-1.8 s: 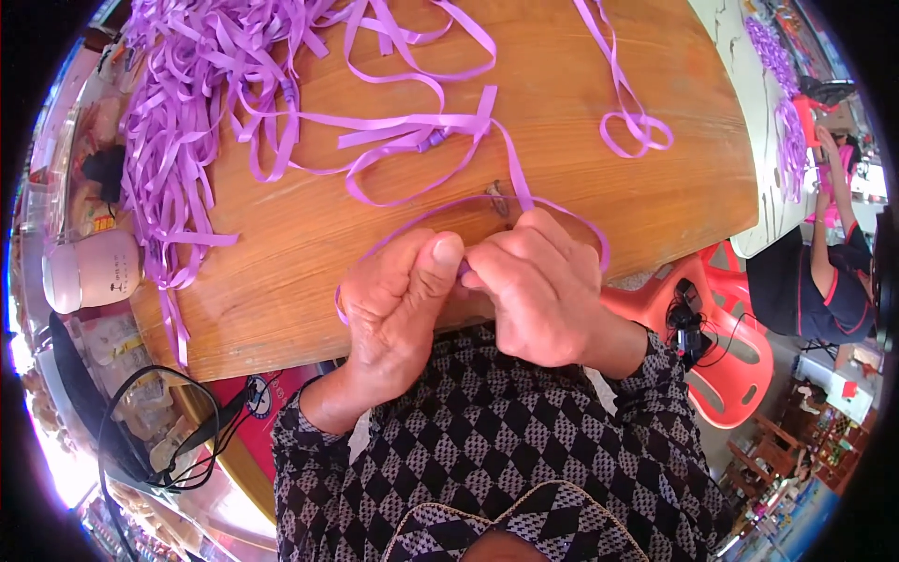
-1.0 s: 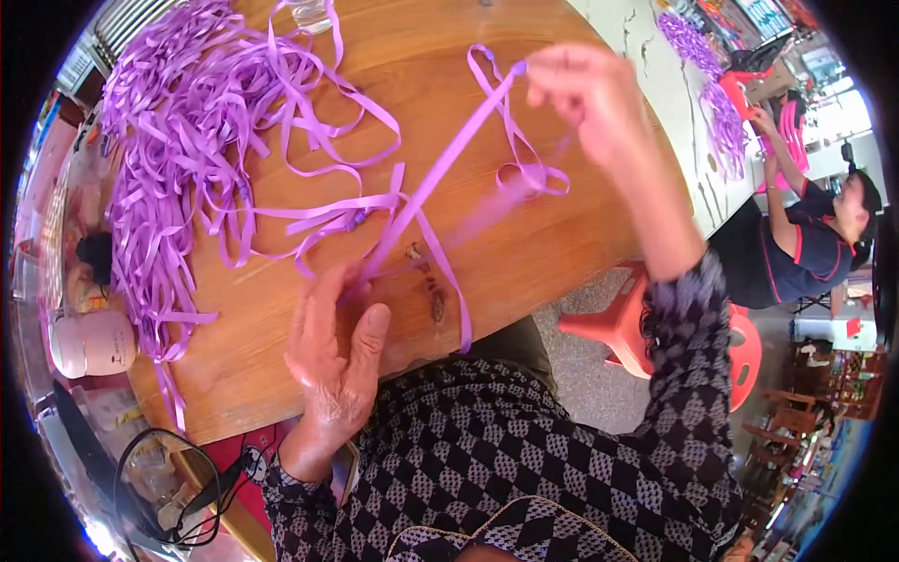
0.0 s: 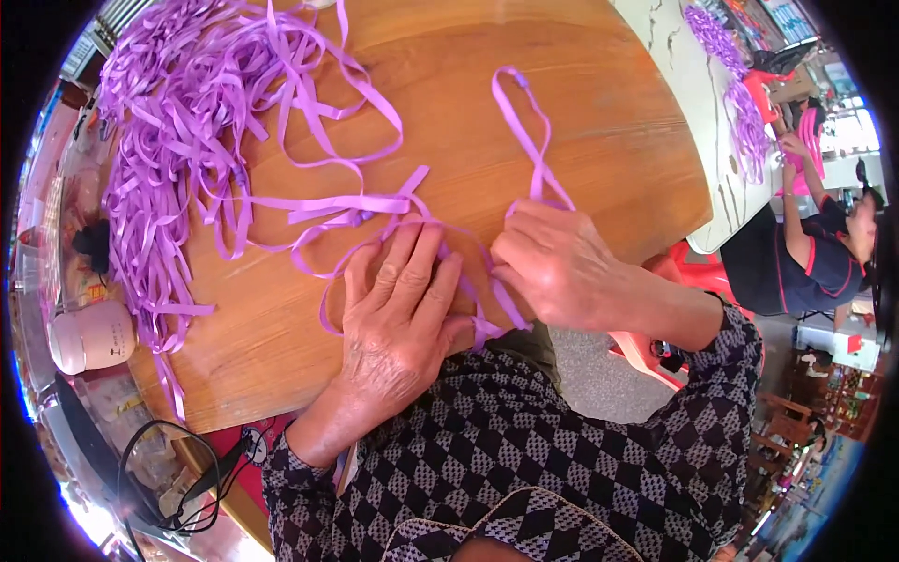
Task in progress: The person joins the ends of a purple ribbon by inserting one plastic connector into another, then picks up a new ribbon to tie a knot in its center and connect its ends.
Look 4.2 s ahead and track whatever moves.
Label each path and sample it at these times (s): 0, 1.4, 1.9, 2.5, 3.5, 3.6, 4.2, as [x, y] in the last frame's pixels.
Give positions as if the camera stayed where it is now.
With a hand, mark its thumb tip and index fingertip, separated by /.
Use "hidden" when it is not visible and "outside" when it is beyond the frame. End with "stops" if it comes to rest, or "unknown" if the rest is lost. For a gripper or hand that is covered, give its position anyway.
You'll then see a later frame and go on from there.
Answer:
purple ribbon loop with connector: [503, 292] [407, 5] [422, 17] [435, 28] stops
twisted purple ribbon loop: [537, 152] [488, 9] [571, 44] [565, 31] stops
purple ribbon strand with connectors: [361, 215] [426, 107] [467, 80] [427, 125] [431, 165] [432, 166] [440, 221]
left hand: [453, 325]/[449, 257] [455, 330]/[460, 277] [410, 334]/[417, 295] [347, 327]/[365, 303] [318, 346]/[317, 329] [320, 349]/[320, 332] [412, 377]/[420, 279]
right hand: [500, 282]/[514, 255] outside outside [478, 112]/[466, 91] [431, 250]/[420, 234] [423, 260]/[409, 243] [415, 340]/[416, 326]

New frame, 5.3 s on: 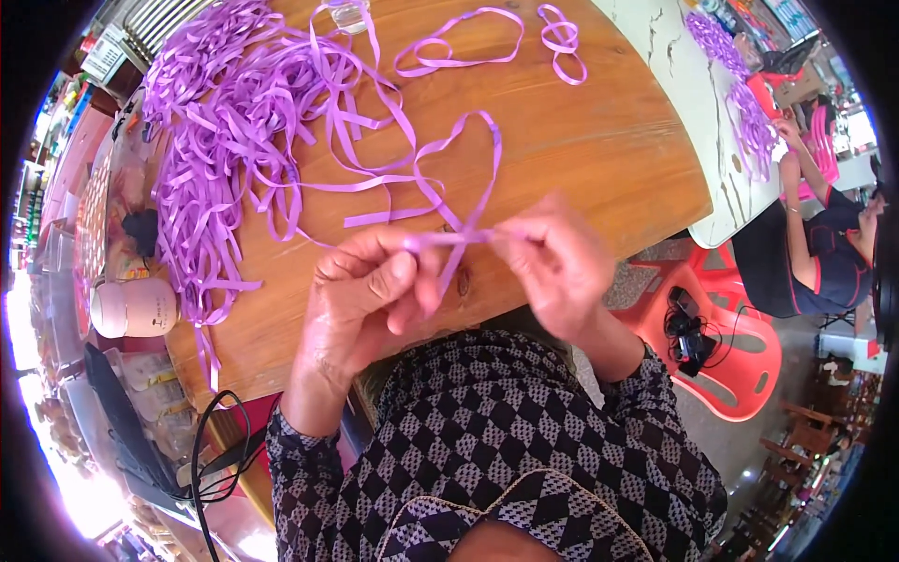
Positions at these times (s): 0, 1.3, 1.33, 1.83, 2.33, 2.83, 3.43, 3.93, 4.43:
purple ribbon strand with connectors: [464, 197] [460, 194] [459, 194] [459, 200] [454, 200] [453, 199] [455, 187] [442, 200] [437, 203]
left hand: [417, 258]/[430, 254] [433, 263]/[426, 248] [429, 261]/[421, 247] [427, 280]/[429, 278] [429, 263]/[423, 247] [411, 238]/[422, 245] [425, 236]/[426, 223] [329, 251]/[319, 223] [425, 287]/[423, 264]
right hand: [488, 252]/[500, 240] [447, 262]/[438, 257] [442, 269]/[434, 260] [450, 280]/[447, 269] [443, 270]/[445, 272] [451, 256]/[457, 244] [457, 253]/[462, 242] [465, 271]/[470, 261] [454, 266]/[461, 259]

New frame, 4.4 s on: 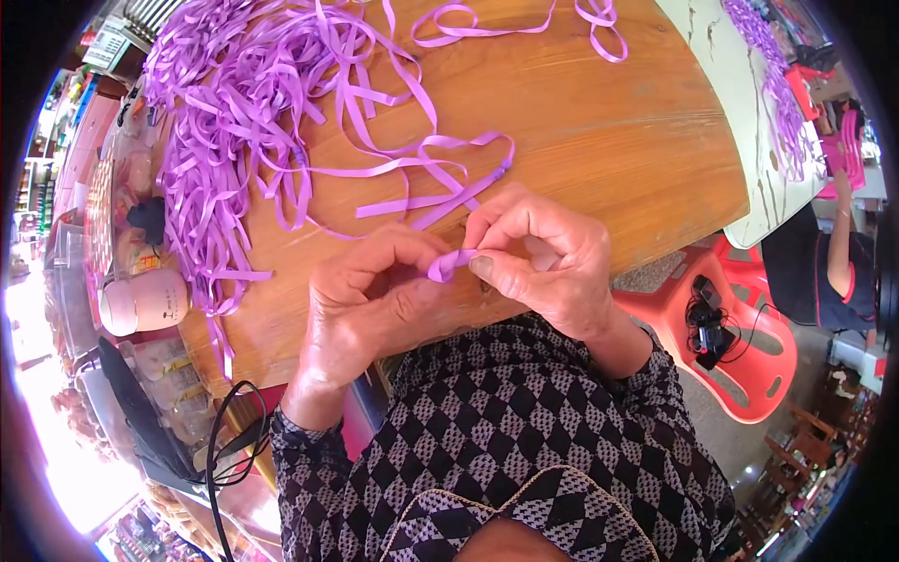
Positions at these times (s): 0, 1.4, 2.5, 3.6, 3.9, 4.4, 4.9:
left hand: [445, 292]/[444, 264] [441, 277]/[440, 273] [438, 259]/[440, 265] [449, 263]/[447, 259] [452, 262]/[450, 258] [459, 255]/[460, 252] [447, 278]/[441, 273]
right hand: [478, 268]/[486, 261] [466, 282]/[475, 254] [473, 280]/[476, 249] [488, 256]/[495, 252] [488, 257]/[495, 253] [464, 282]/[461, 239] [471, 279]/[478, 269]

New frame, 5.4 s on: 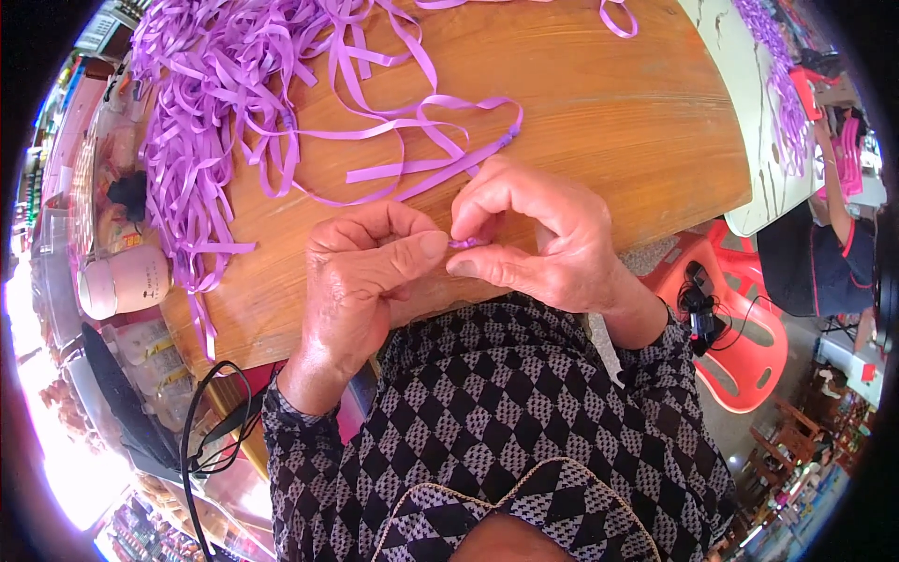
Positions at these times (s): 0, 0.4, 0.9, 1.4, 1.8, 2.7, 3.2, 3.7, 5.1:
purple ribbon strand with connectors: [468, 162] [464, 161] [462, 162] [452, 168] [434, 171] [402, 146] [407, 159] [413, 180] [408, 240]
left hand: [437, 236]/[429, 239] [440, 277]/[430, 273] [419, 245]/[407, 248] [370, 257]/[369, 255] [200, 188]/[200, 189] [441, 207]/[438, 170] [467, 235]/[469, 248] [418, 215]/[433, 170] [426, 236]/[431, 217]
right hand: [462, 270]/[466, 233] [474, 304]/[480, 284] [480, 244]/[468, 228] [491, 182]/[490, 174] [470, 81]/[471, 72] [415, 232]/[416, 221] [482, 198]/[482, 176] [463, 237]/[477, 223] [428, 226]/[441, 203]

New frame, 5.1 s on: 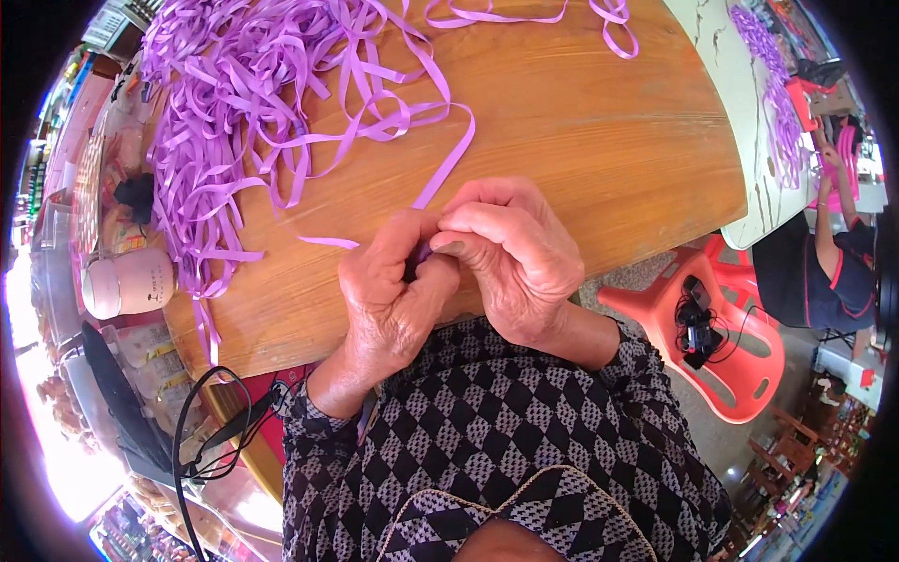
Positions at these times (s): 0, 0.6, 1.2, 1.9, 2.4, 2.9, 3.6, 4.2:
purple ribbon strand with connectors: [419, 253] [431, 235] [421, 245] [446, 263] [441, 243] [446, 227] [435, 228] [417, 259]
left hand: [436, 249]/[440, 231] [450, 244]/[438, 213] [431, 244]/[425, 211] [428, 251]/[440, 260] [426, 241]/[436, 239] [430, 247]/[443, 201] [416, 230]/[425, 218] [365, 251]/[371, 227]
right hand: [439, 239]/[453, 217] [452, 215]/[454, 212] [460, 209]/[454, 216] [456, 263]/[455, 239] [458, 254]/[457, 238] [466, 242]/[470, 226] [451, 260]/[445, 242] [470, 260]/[478, 253]

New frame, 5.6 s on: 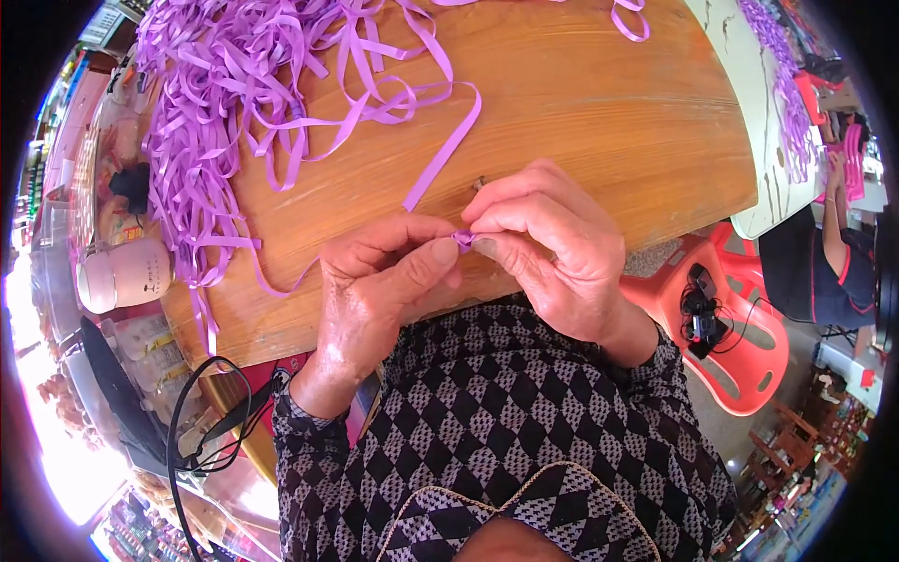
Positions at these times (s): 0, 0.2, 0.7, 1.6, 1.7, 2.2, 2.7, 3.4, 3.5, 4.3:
purple ribbon strand with connectors: [461, 240] [463, 245] [462, 238] [463, 242] [460, 246] [471, 240] [468, 241] [457, 252] [452, 271] [463, 245]
left hand: [444, 241]/[453, 234] [440, 238]/[448, 237] [451, 250]/[455, 233] [454, 232]/[455, 237] [449, 239]/[445, 245] [455, 239]/[460, 237] [448, 229]/[445, 235] [444, 237]/[448, 244] [437, 248]/[436, 257] [446, 250]/[448, 246]
right hand: [481, 236]/[488, 223] [483, 239]/[487, 226] [480, 236]/[488, 224] [463, 253]/[466, 223] [469, 253]/[477, 230] [468, 252]/[465, 225] [467, 255]/[468, 215] [464, 255]/[474, 238] [465, 271]/[477, 258] [467, 261]/[472, 233]

